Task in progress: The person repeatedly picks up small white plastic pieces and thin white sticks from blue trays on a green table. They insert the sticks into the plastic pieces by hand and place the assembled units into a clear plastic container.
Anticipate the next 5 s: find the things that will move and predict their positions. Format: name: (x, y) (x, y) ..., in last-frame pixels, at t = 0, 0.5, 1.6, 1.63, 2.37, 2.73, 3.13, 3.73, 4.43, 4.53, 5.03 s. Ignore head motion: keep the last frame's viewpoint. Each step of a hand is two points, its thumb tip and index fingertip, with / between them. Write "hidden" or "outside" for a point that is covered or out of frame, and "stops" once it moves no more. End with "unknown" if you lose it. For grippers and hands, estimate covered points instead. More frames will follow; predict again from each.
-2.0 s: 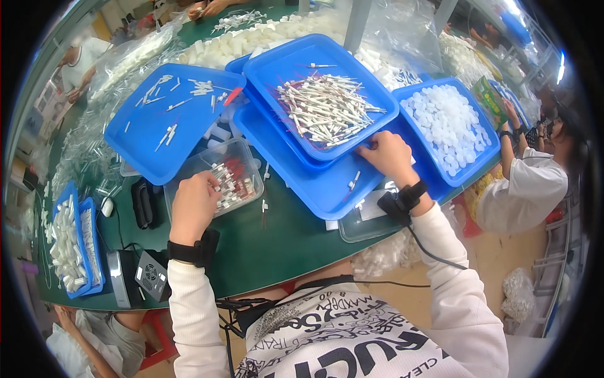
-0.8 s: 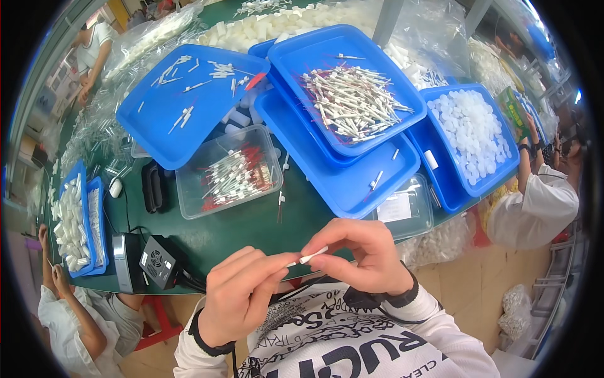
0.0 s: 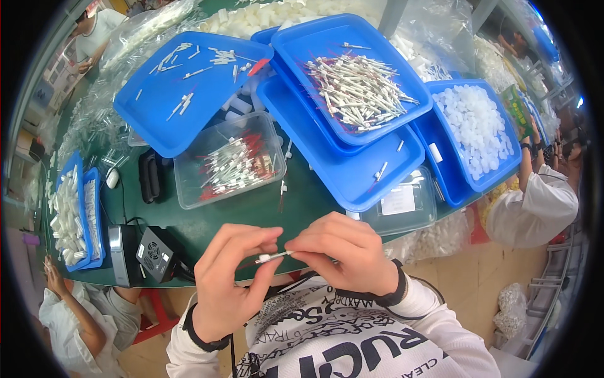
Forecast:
thin white stick with red wire: (267, 257) (282, 263) hidden hidden hidden hidden hidden hidden hidden hidden hidden
white plastic sleeve: (290, 252) (303, 258) hidden hidden hidden hidden hidden hidden hidden hidden hidden
thin white stick with red wire: hidden hidden hidden hidden (287, 218) (290, 216) (302, 225) (297, 238) (301, 251) (301, 249) (303, 266)
white plastic sleeve: hidden hidden hidden hidden hidden (387, 159) (380, 165) (367, 191) (337, 242) (340, 238) (312, 264)
left hand: (272, 258)/(278, 234) (280, 269)/(280, 254) (235, 163)/(229, 158) (235, 162)/(229, 157) (261, 231)/(281, 213) (285, 229)/(284, 216) (280, 229)/(284, 223) (276, 249)/(270, 233) (280, 257)/(279, 247) (278, 255)/(279, 245) (299, 265)/(300, 249)
right hand: (298, 253)/(295, 245) (305, 259)/(305, 250) (405, 141)/(404, 131) (403, 147)/(402, 137) (414, 148)/(417, 149) (397, 154)/(401, 156) (386, 154)/(384, 147) (381, 173)/(385, 166) (345, 239)/(330, 235) (338, 243)/(327, 231) (321, 277)/(309, 260)

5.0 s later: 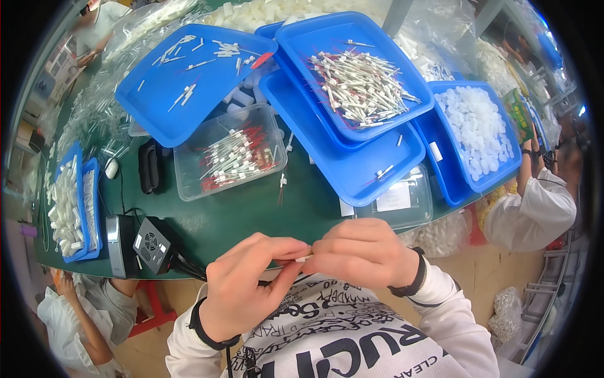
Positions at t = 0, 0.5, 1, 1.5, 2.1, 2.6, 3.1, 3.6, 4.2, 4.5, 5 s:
thin white stick with red wire: hidden hidden hidden hidden (248, 156) (276, 232) (295, 229) (304, 239) hidden hidden hidden
white plastic sleeve: hidden hidden hidden hidden (355, 206) (318, 238) (318, 224) (315, 237) hidden hidden hidden
left hand: (297, 258)/(298, 242) (289, 201)/(270, 152) (234, 160)/(229, 155) (221, 133)/(217, 132) (246, 154)/(238, 136) (283, 232)/(263, 214) (283, 237)/(288, 216) (297, 242)/(296, 231) (234, 153)/(232, 150) (228, 155)/(228, 150) (194, 137)/(194, 141)
right hand: (319, 271)/(307, 253) (327, 165)/(327, 158) (405, 130)/(407, 125) (400, 141)/(400, 140) (356, 210)/(358, 199) (324, 242)/(312, 234) (319, 226)/(327, 213) (332, 242)/(313, 219) (365, 69)/(362, 58) (420, 152)/(415, 142) (394, 142)/(396, 142)

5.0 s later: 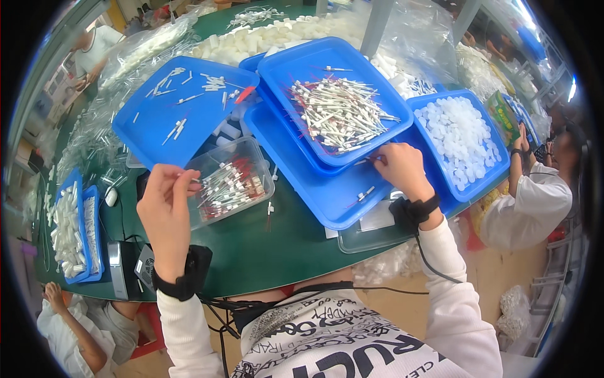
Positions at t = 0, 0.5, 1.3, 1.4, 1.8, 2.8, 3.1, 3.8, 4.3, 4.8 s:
thin white stick with red wire: (193, 180) (279, 234) (298, 258) (295, 256) (283, 250) (291, 268) hidden hidden hidden hidden
white plastic sleeve: hidden (333, 225) (318, 252) (309, 247) (300, 248) hidden hidden hidden hidden hidden
left hand: (185, 171)/(185, 175) (272, 246)/(288, 231) (272, 261)/(284, 252) (275, 259)/(287, 241) (266, 258)/(267, 252) (279, 270)/(285, 267) (275, 233)/(278, 226) (212, 174)/(207, 169) (204, 181)/(206, 170) (218, 189)/(213, 176)
right hand: (376, 162)/(379, 162) (338, 232)/(325, 214) (314, 259)/(301, 248) (305, 251)/(296, 239) (303, 248)/(303, 238) (301, 277)/(298, 255) (298, 227)/(301, 222) (388, 172)/(384, 165) (357, 165)/(355, 160) (378, 170)/(381, 162)

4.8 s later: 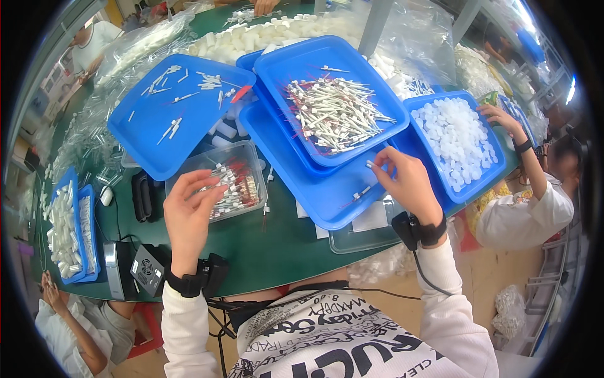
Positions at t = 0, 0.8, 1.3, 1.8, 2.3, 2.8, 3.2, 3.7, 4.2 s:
thin white stick with red wire: (208, 188) (263, 252) (286, 260) (290, 277) (294, 273) hidden hidden hidden hidden
white plastic sleeve: (371, 164) (308, 255) (307, 256) (310, 276) (305, 269) hidden hidden hidden hidden
thin white stick with red wire: hidden hidden hidden hidden hidden hidden (219, 167) (204, 190) (246, 242)
white plastic sleeve: hidden hidden hidden hidden hidden hidden hidden (362, 169) (288, 247)
left hand: (215, 188)/(211, 175) (220, 247)/(214, 239) (257, 262)/(259, 260) (273, 274)/(271, 269) (277, 276)/(283, 270) (227, 189)/(231, 178) (226, 188)/(222, 183) (218, 189)/(221, 185) (255, 246)/(234, 234)
right hand: (376, 171)/(379, 164) (310, 257)/(289, 249) (315, 259)/(313, 247) (310, 282)/(317, 280) (304, 290)/(301, 257) (328, 102)/(335, 91) (375, 160)/(379, 158) (367, 171)/(370, 169) (298, 253)/(282, 236)

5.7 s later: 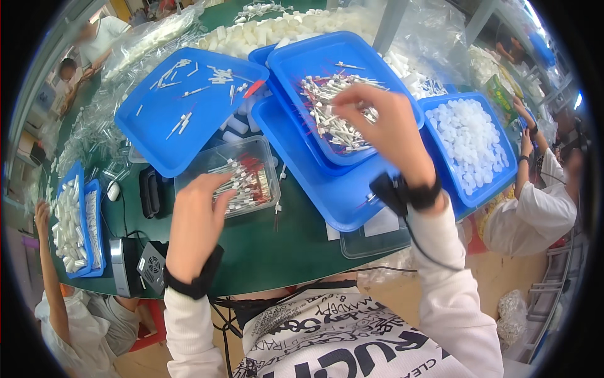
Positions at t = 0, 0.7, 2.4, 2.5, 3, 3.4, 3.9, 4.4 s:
thin white stick with red wire: hidden hidden (263, 245) (276, 243) (295, 243) (296, 257) hidden hidden
white plastic sleeve: hidden hidden (296, 251) (300, 242) (313, 240) (306, 255) hidden hidden
left hand: (231, 193)/(228, 176) (229, 188)/(231, 180) (270, 249)/(260, 232) (285, 247)/(272, 218) (279, 249)/(281, 237) (288, 263)/(290, 249) (233, 187)/(232, 181) (227, 186)/(225, 186)
right hand: (341, 110)/(336, 100) (397, 160)/(398, 155) (300, 258)/(295, 243) (299, 247)/(299, 237) (323, 246)/(318, 235) (314, 259)/(304, 245) (346, 96)/(346, 85) (376, 170)/(380, 152)

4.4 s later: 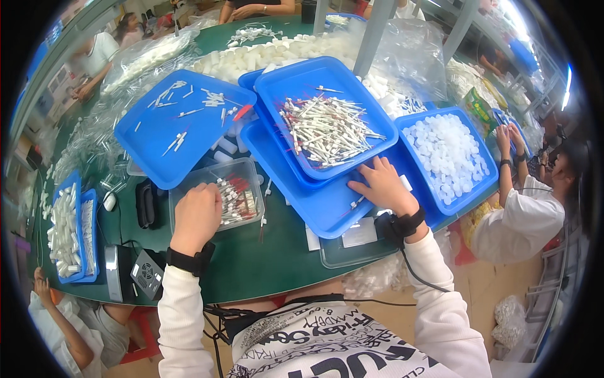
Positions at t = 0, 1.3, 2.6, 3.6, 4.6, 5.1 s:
blue tray with a few white sleeves: (319, 196) (310, 184) stops
thin white stick with red wire: hidden (221, 178) (265, 258) hidden hidden hidden
white plastic sleeve: hidden (343, 180) (299, 255) hidden hidden hidden
white plastic sleeve: hidden hidden hidden hidden (361, 176) (298, 220)
left hand: (216, 202)/(214, 202) (216, 188)/(214, 179) (271, 258)/(260, 247) (233, 217)/(223, 193) (200, 203)/(202, 196) (245, 224)/(239, 205)
right hand: (354, 186)/(358, 170) (349, 183)/(345, 177) (298, 261)/(293, 244) (298, 147)/(300, 137) (366, 179)/(364, 177) (307, 225)/(301, 213)

